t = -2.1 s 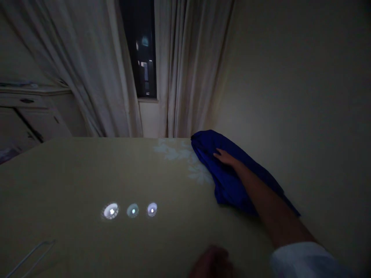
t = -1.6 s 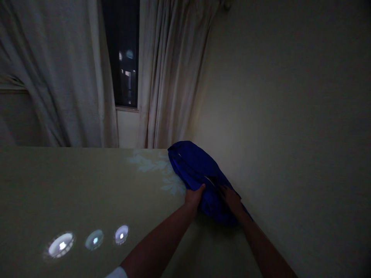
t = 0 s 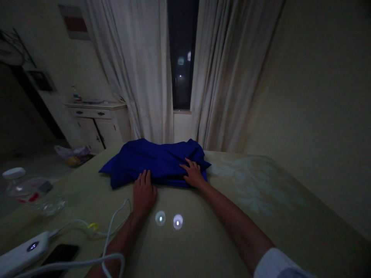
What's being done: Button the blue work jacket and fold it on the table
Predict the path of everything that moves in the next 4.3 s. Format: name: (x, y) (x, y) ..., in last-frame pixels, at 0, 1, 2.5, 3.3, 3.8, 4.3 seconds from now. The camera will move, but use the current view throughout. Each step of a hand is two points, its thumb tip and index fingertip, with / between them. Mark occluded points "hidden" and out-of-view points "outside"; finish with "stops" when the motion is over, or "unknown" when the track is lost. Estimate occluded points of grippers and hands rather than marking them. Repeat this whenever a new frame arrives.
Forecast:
blue work jacket with reflective stripes: (158, 160) outside (226, 272) (230, 264) (226, 252) (223, 252)
folded blue work trousers: (157, 182) (159, 151) stops
left hand: (153, 186)/(150, 172) (201, 218)/(194, 209) (193, 235)/(192, 237) stops
right hand: (182, 175)/(180, 165) (288, 243)/(292, 225) unknown

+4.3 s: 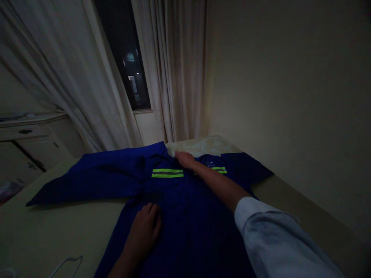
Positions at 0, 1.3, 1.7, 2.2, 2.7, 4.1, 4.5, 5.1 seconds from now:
blue work jacket with reflective stripes: (185, 216) (186, 205) (185, 208) (186, 209) (188, 207) (188, 257) (189, 262) (190, 266)
left hand: (158, 214)/(160, 216) (182, 172)/(182, 165) (183, 174)/(181, 166) (187, 174)/(181, 166) (179, 174)/(181, 176) outside outside unknown
right hand: (178, 159)/(176, 157) (186, 164)/(187, 164) (183, 163)/(186, 164) (189, 162)/(188, 165) (178, 223)/(182, 209) outside outside outside

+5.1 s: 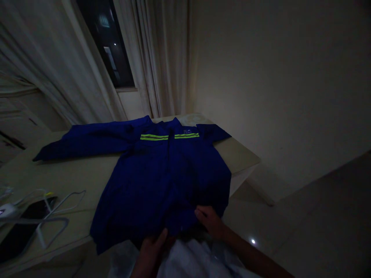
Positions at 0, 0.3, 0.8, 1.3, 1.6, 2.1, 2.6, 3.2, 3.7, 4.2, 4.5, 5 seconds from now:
blue work jacket with reflective stripes: (167, 179) (169, 178) (172, 166) (170, 165) (170, 166) (170, 169) (169, 171) (174, 165) (172, 165) (173, 168) (171, 165) (170, 169)
right hand: (194, 211)/(200, 221) (193, 192)/(194, 193) (174, 135)/(178, 134) (174, 134)/(170, 132) (171, 143)/(170, 139) (171, 141)/(171, 140) (172, 153)/(173, 152) (177, 174)/(179, 174) (193, 194)/(194, 197) (184, 205)/(181, 197) (180, 174)/(182, 167) (189, 211)/(186, 197)

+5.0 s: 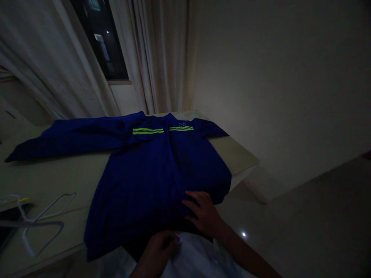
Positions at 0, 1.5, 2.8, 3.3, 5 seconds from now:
left hand: (177, 235)/(178, 236) (175, 204)/(174, 215) (176, 208)/(173, 221) (181, 216)/(175, 226) (179, 224)/(173, 236)
right hand: (184, 216)/(182, 202) (185, 208)/(180, 203) (181, 208)/(181, 204) (181, 211)/(181, 210) (189, 173)/(192, 177)

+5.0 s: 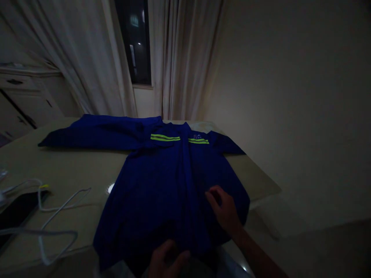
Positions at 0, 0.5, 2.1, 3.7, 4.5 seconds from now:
blue work jacket with reflective stripes: (179, 187) (181, 186) (179, 170) (173, 169) (178, 170)
left hand: (188, 248)/(178, 261) (194, 253)/(190, 257) (175, 190)/(179, 188) (165, 160)/(165, 154) (162, 162)/(162, 152)
right hand: (205, 191)/(207, 195) (197, 250)/(193, 241) (183, 135)/(184, 133) unknown

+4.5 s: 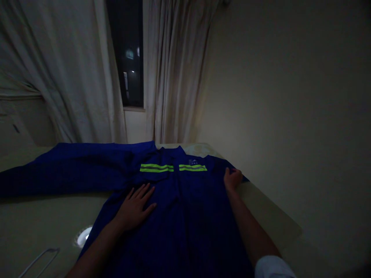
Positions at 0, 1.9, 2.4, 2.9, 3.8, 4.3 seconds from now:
blue work jacket with reflective stripes: (176, 212) (181, 195) (178, 206) (178, 209) (173, 214) (167, 216)
right hand: (226, 167)/(230, 167) (199, 176)/(199, 174) (229, 170)/(241, 173) (227, 166)/(228, 160) (210, 182)/(203, 171) (210, 183)/(204, 173)

